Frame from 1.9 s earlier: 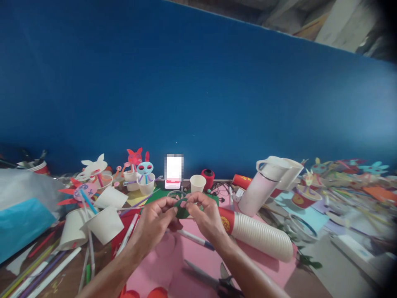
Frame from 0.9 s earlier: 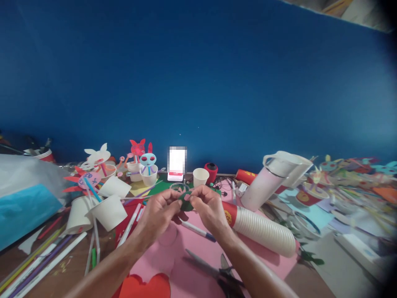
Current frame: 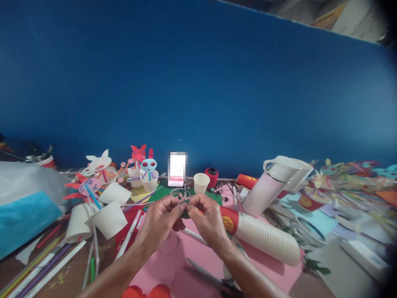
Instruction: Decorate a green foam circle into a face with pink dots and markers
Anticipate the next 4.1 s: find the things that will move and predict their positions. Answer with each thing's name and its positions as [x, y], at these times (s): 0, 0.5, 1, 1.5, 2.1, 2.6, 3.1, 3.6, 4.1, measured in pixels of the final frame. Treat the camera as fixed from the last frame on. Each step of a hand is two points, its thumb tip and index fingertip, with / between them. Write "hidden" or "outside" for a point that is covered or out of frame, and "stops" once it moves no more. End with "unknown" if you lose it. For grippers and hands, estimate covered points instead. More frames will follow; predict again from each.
small pink dot: hidden hidden [187, 205] [185, 204] [183, 202] [180, 205] [181, 202] [178, 199] [176, 202]
left hand: [185, 204]/[184, 213] [184, 201]/[182, 209] [182, 204]/[186, 209] [187, 210]/[185, 218] [181, 200]/[181, 211] [180, 200]/[178, 210] [178, 198]/[181, 205] [178, 198]/[180, 205] [177, 204]/[183, 205]

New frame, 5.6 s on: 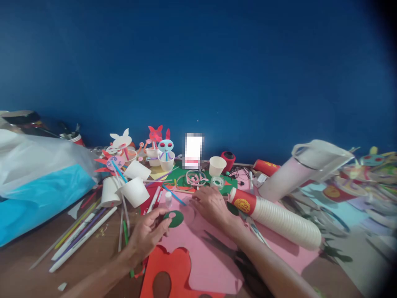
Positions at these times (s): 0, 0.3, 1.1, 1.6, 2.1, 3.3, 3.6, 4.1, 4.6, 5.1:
green foam circle: [174, 219] [169, 228] [162, 224] [163, 241] [162, 240] [174, 229] [176, 227] stops
large pink foam circle: [187, 213] [187, 213] [190, 206] [196, 199] [194, 206] hidden hidden [194, 218] stops
small pink dot: [172, 214] [167, 224] [164, 217] [165, 234] [165, 233] [178, 223] [180, 221] stops
left hand: [174, 220]/[175, 219] [165, 227]/[168, 225] [159, 219]/[165, 206] [161, 223]/[165, 228] [138, 203]/[139, 208] [149, 216]/[142, 229] [155, 220]/[153, 232] [163, 189]/[167, 189] unknown
right hand: [194, 200]/[195, 201] [192, 200]/[194, 200] [198, 199]/[198, 202] [204, 192]/[199, 192] [201, 198]/[198, 201] unknown

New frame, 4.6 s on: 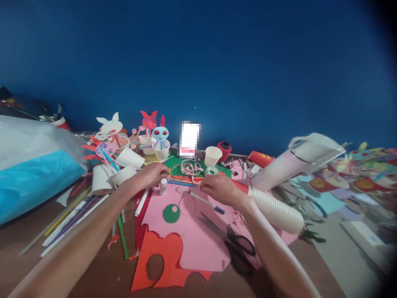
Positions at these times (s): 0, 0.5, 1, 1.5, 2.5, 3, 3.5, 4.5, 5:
right hand: [205, 185]/[202, 188] [217, 172]/[213, 174] [207, 180]/[208, 184] [205, 180]/[205, 184] [205, 177]/[204, 178] [205, 174]/[204, 176] [190, 190]/[187, 194] [173, 221]/[175, 212] [175, 211]/[177, 208]

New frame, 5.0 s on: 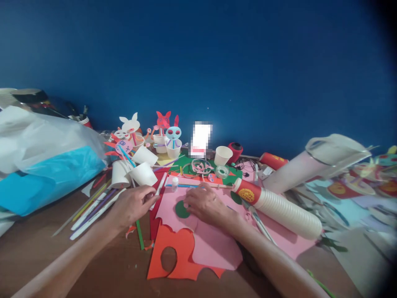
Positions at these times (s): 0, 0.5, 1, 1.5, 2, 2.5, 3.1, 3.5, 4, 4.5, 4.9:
green foam circle: [182, 209] [182, 209] [182, 209] [184, 208] [182, 208] [171, 196] [174, 206] [176, 206] stops
small pink dot: [186, 204] [186, 204] [186, 204] [186, 204] hidden hidden [177, 203] stops
left hand: [158, 197]/[156, 196] [152, 199]/[157, 186] [173, 213]/[176, 211] [181, 216]/[186, 208] [175, 210]/[182, 209] [162, 204]/[169, 199] [167, 211]/[174, 205] [168, 211]/[176, 206] [169, 214]/[178, 209] stops
right hand: [188, 206]/[189, 204] [206, 203]/[209, 202] [209, 210]/[210, 211] [222, 201]/[221, 205] [215, 205]/[216, 200] [214, 212]/[217, 214] [217, 215]/[216, 215] [216, 218]/[218, 221] [210, 225]/[210, 225] [215, 223]/[217, 224] [214, 224]/[215, 225]

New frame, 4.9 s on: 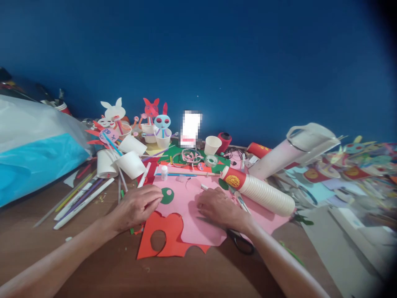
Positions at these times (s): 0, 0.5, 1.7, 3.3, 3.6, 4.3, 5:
small pink dot: hidden hidden [176, 184] hidden [175, 173] hidden hidden
left hand: [158, 200]/[165, 198] [158, 201]/[166, 200] [177, 183]/[177, 187] [169, 171]/[172, 173] [167, 169]/[171, 171] [167, 172]/[169, 174] [170, 171]/[172, 174]
right hand: [201, 208]/[202, 209] [198, 210]/[198, 212] [180, 183]/[180, 185] [170, 177]/[173, 171] [176, 169]/[170, 183] [170, 178]/[173, 179] [180, 165]/[172, 187]

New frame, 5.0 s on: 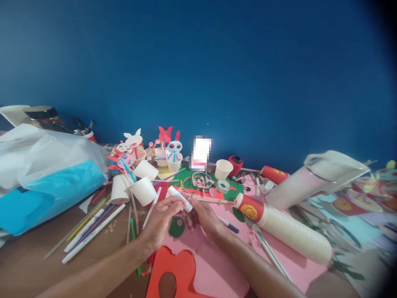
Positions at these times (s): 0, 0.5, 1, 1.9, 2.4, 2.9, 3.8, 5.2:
white glue stick: [180, 199] [178, 197] [178, 194] [199, 193] [196, 196] stops
small pink dot: hidden hidden [187, 203] [179, 193] [180, 196] [182, 199] stops
left hand: [184, 202]/[186, 205] [182, 201]/[187, 204] [183, 203]/[185, 206] [175, 194]/[180, 195] [180, 198]/[185, 198] [184, 204]/[190, 197] [182, 205]/[186, 198] [184, 209]/[190, 200]
right hand: [194, 194]/[185, 217] [194, 195]/[186, 218] [185, 201]/[185, 205] [203, 195]/[201, 189] [199, 200]/[196, 192] [198, 201]/[194, 195] [199, 198]/[197, 192] [198, 201]/[196, 195]

